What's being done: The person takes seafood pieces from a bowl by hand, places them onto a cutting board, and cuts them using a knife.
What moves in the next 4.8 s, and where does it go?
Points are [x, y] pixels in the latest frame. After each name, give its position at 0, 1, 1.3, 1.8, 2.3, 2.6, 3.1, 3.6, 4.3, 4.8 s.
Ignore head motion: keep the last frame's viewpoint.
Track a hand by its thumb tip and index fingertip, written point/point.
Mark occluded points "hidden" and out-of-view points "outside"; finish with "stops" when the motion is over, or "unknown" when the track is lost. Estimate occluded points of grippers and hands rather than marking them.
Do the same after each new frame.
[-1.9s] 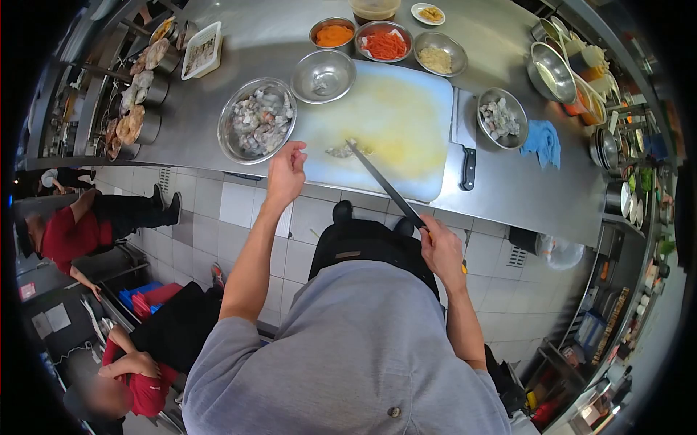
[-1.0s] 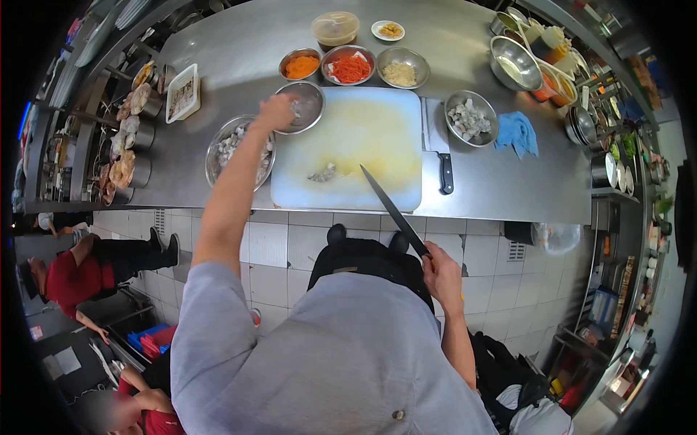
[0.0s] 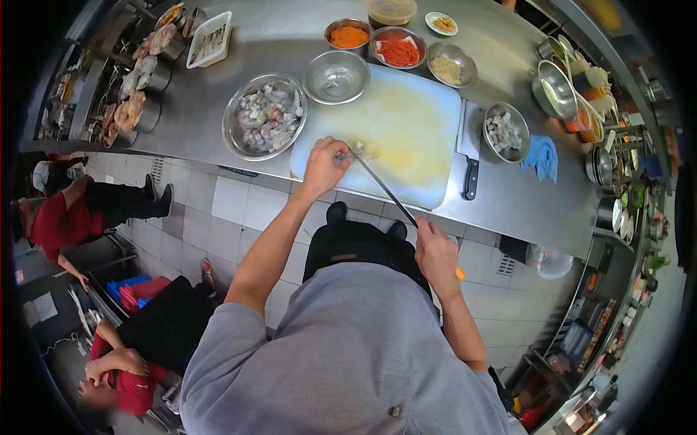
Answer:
long knife with yellow handle: [396, 202] [417, 230] [422, 238] [409, 223] [403, 217] [404, 220] [407, 220] [413, 214] [397, 200] [398, 225]
raw grey shrimp: [346, 153] [394, 142] [495, 122] hidden hidden hidden hidden hidden hidden hidden
raw grey shrimp: hidden hidden hidden hidden hidden hidden [267, 115] [354, 147] [353, 153] [352, 157]
left hand: [349, 161]/[345, 152] [390, 150]/[388, 139] [501, 136]/[496, 118] [282, 121]/[283, 113] [264, 117]/[255, 114] [258, 114]/[254, 106] [273, 111]/[271, 108] [358, 153]/[352, 141] [356, 157]/[351, 149] [354, 155]/[349, 151]
right hand: [421, 235]/[418, 219] [438, 265]/[438, 254] [440, 267]/[441, 256] [429, 258]/[432, 254] [422, 252]/[426, 247] [422, 255]/[425, 250] [427, 253]/[429, 247] [426, 250]/[430, 227] [407, 225]/[409, 201] [410, 255]/[411, 231]

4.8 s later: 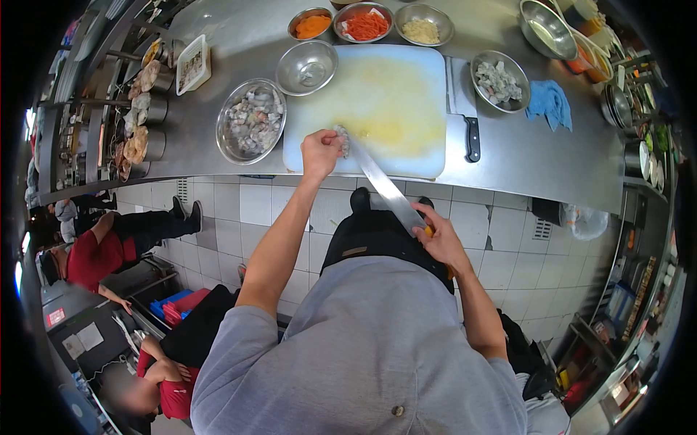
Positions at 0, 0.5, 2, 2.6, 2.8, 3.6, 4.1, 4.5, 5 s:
long knife with yellow handle: [396, 200] [402, 221] [402, 204] [399, 201] [398, 200] [424, 198] [411, 192] [386, 184] [382, 177]
left hand: [342, 138]/[336, 135] [347, 135]/[335, 135] [328, 158]/[330, 153] [316, 150]/[319, 151] [303, 130]/[305, 133] [285, 64]/[286, 60] [346, 149]/[336, 139] [336, 153]/[331, 144] [339, 154]/[334, 147]
right hand: [414, 230]/[412, 205] [425, 251]/[421, 225] [427, 232]/[422, 205] [424, 230]/[418, 203] [424, 231]/[418, 204] [439, 238]/[444, 213] [431, 227]/[432, 208] [416, 211]/[411, 195] [413, 206]/[404, 187]

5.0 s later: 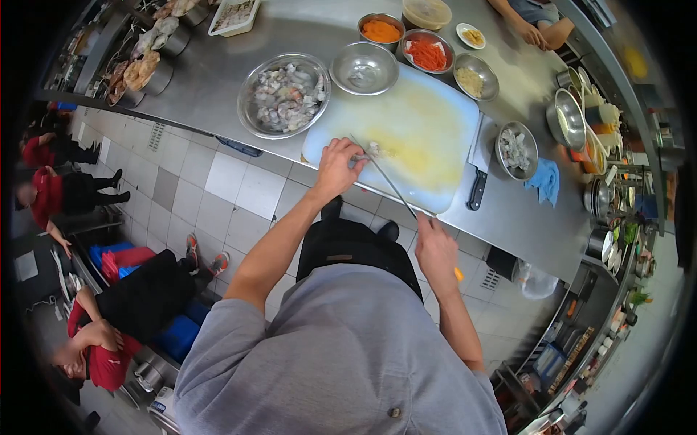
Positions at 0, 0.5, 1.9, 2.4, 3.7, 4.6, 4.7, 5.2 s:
long knife with yellow handle: [403, 200] [428, 235] [420, 223] [417, 229] [421, 220] [408, 206] [408, 207] [404, 229]
raw grey shrimp: [363, 154] [378, 154] hidden hidden hidden hidden hidden hidden
left hand: [363, 164]/[361, 155] [368, 163]/[377, 152] [252, 94]/[255, 87] [264, 101]/[268, 92] [362, 156]/[365, 143] [373, 159]/[370, 151] stops
right hand: [422, 235]/[420, 216] [447, 268]/[446, 258] [444, 259]/[445, 248] [435, 264]/[438, 254] [435, 257]/[439, 240] [415, 234]/[419, 212] [415, 234]/[419, 212] [415, 258]/[420, 238]

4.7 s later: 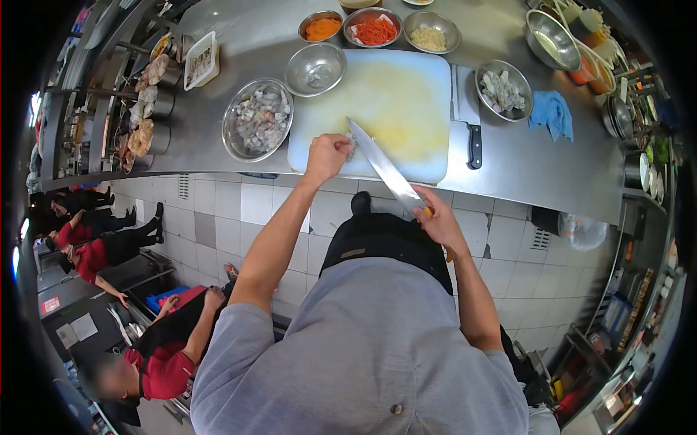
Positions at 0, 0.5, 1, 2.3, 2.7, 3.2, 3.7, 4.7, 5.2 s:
long knife with yellow handle: [399, 185] [402, 208] [407, 223] [423, 205] [409, 188] [408, 182] [441, 204] [435, 210] [420, 194]
left hand: [350, 148]/[346, 141] [349, 147]/[346, 144] [353, 147]/[345, 143] [333, 147]/[337, 144] [351, 152]/[346, 146] [350, 156]/[346, 151] [351, 155]/[355, 137] [332, 96]/[327, 88] [260, 121]/[262, 115]
right hand: [414, 210]/[412, 187] [421, 235]/[421, 213] [430, 252]/[427, 229] [443, 240]/[444, 217] [435, 221]/[434, 201] [442, 214]/[432, 194] [477, 233]/[471, 221] [460, 242]/[460, 231] [450, 228]/[450, 215]

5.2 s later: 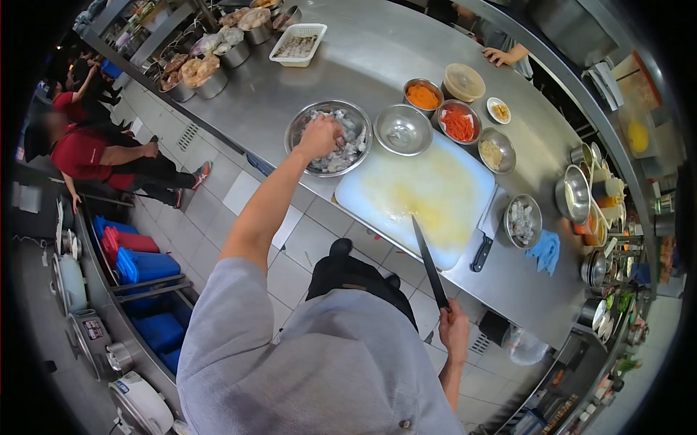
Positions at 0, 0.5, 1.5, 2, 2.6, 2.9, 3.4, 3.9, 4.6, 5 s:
long knife with yellow handle: [432, 274] [429, 277] [429, 277] [429, 276] [430, 275] [429, 274] [426, 276] [414, 255] [414, 256] [409, 269]
raw grey shrimp: hidden hidden hidden hidden hidden [336, 145] [394, 202] stops
left hand: [331, 140]/[335, 136] [334, 138]/[337, 135] [335, 122]/[330, 123] [309, 154]/[313, 145] [318, 131]/[314, 129] [339, 148]/[333, 141] [390, 208]/[390, 199] [391, 203]/[388, 196] stops
right hand: [444, 310]/[449, 300] [437, 312]/[442, 303] [437, 313]/[442, 303] [436, 311]/[441, 301] [437, 309]/[441, 300] [436, 309]/[440, 301] [431, 307]/[436, 295] [416, 282]/[424, 262] [416, 281]/[422, 262] [413, 298]/[420, 279]

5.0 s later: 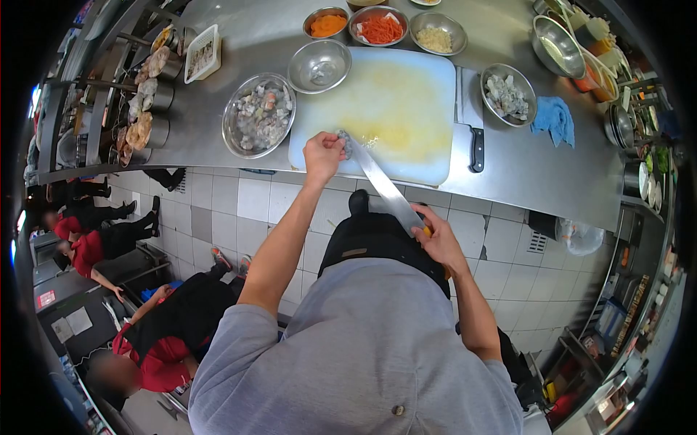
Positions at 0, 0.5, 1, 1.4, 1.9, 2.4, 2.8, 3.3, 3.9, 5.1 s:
long knife with yellow handle: [394, 200] [394, 225] [418, 219] [411, 213] [400, 200] [401, 203] [402, 205] [402, 204] [396, 198] [424, 211]
left hand: [343, 140]/[340, 139] [347, 139]/[338, 141] [343, 143]/[339, 142] [342, 141]/[346, 137] [340, 143]/[338, 140] [343, 146]/[338, 139] [341, 149]/[337, 142] [335, 144]/[335, 142] [328, 147]/[327, 147] [305, 62]/[308, 58]
right hand: [413, 230]/[411, 206] [416, 257]/[414, 233] [436, 255]/[437, 230] [432, 247]/[432, 223] [422, 231]/[419, 205] [423, 233]/[421, 208] [424, 236]/[423, 211] [426, 237]/[424, 211] [420, 230]/[418, 204] [440, 247]/[445, 223]

